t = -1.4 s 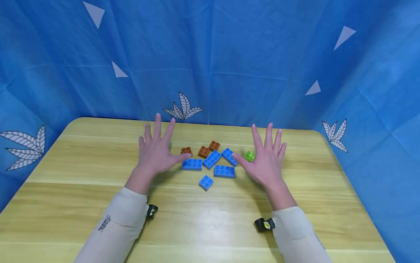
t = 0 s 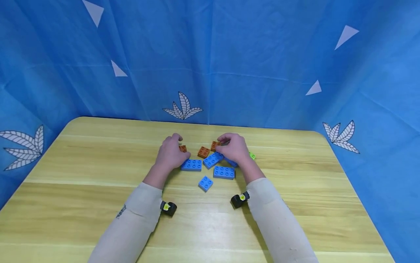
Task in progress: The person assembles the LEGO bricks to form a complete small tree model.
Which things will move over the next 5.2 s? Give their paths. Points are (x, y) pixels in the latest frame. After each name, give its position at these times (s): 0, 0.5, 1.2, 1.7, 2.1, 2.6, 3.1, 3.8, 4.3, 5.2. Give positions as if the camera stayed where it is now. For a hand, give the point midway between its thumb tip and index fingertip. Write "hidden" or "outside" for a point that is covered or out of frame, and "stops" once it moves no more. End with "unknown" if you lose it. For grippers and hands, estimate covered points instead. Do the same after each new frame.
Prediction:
brown square brick: (183, 149) (181, 148) (194, 153) (212, 185) (210, 186) (210, 174) (212, 170) (214, 175) stops
brown square brick: (215, 146) (216, 144) (228, 153) (231, 175) (227, 186) (224, 183) (220, 185) (216, 183) stops
long blue brick: (192, 165) (192, 165) (192, 165) (192, 165) (192, 165) (191, 159) stops
long blue brick: (224, 172) (224, 172) (224, 172) (224, 172) (225, 171) (227, 162) (228, 158) stops
long blue brick: (232, 162) (232, 162) (232, 162) (232, 162) (232, 162) (234, 151) stops
blue square brick: (205, 183) (205, 183) (205, 183) (205, 183) (211, 177) (216, 167) (216, 163) (213, 162) stops
left hand: (187, 146) (184, 147) (200, 153) (215, 184) (214, 185) (214, 174) (214, 169) (215, 174) (216, 175) (219, 174)
right hand: (217, 144) (219, 143) (229, 155) (232, 178) (228, 187) (226, 184) (222, 184) (217, 179) stops

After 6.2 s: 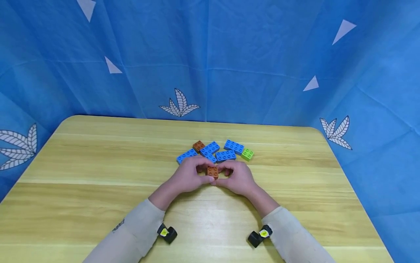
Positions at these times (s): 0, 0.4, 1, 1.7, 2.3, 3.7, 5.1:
brown square brick: (198, 146) (198, 146) (198, 146) (198, 146) (195, 147) (211, 166) (213, 169)
long blue brick: (186, 156) (186, 156) (188, 157) (191, 161) (196, 161) stops
left hand: (216, 171) (202, 147) (196, 141) (200, 144) (197, 146) (213, 165) (217, 171)

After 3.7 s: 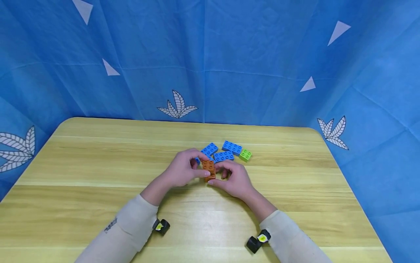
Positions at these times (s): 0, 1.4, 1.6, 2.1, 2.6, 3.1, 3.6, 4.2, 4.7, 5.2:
left hand: (211, 166) (214, 172) (214, 172) (207, 167) (193, 160) (192, 161) (194, 159) (198, 161) (201, 165) (203, 166)

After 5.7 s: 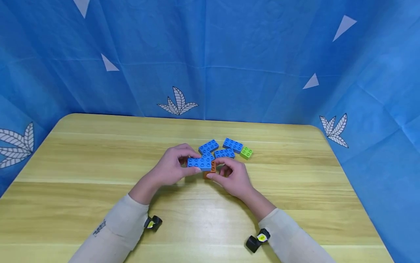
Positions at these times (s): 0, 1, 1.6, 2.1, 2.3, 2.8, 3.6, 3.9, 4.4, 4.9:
long blue brick: (224, 153) (224, 153) (224, 153) (224, 153) (224, 153) (224, 155) (224, 155) (224, 160) (222, 163) (222, 164)
left hand: (203, 163) (207, 163) (210, 165) (210, 165) (209, 165) (207, 164) (207, 164) (207, 165) (207, 164) (213, 162)
right hand: (211, 169) (211, 170) (211, 169) (223, 166) (233, 158) (230, 156) (231, 158) (231, 161) (229, 164) (224, 164)

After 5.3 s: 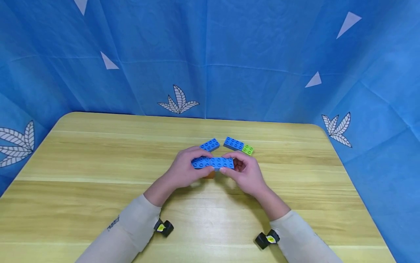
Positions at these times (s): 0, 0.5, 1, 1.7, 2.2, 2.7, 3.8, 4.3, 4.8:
long blue brick: (210, 145) (210, 145) (210, 145) (210, 145) (211, 143) (209, 143) (202, 147) (202, 157) (202, 160)
blue square brick: hidden hidden (207, 156) (216, 153) stops
left hand: (216, 163) (215, 162) (199, 147) (197, 136) (206, 144) (207, 144) (197, 147) (197, 156) (200, 159)

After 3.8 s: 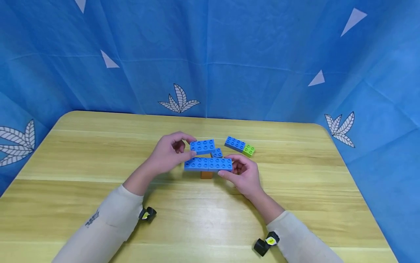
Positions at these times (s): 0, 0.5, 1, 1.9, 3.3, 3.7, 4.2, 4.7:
long blue brick: (203, 147) (203, 157) (202, 160) (202, 160) (203, 161) (202, 161) (203, 158) (203, 155)
blue square brick: (217, 153) (217, 153) (217, 153) (217, 153) (217, 153) (218, 152) (228, 143) (226, 152)
left hand: (197, 147) (198, 156) (201, 159) (201, 161) (204, 161) (204, 161) (204, 159) (205, 156)
right hand: (224, 165) (225, 165) (224, 165) (224, 165) (225, 153) (218, 153) (229, 143) (227, 152)

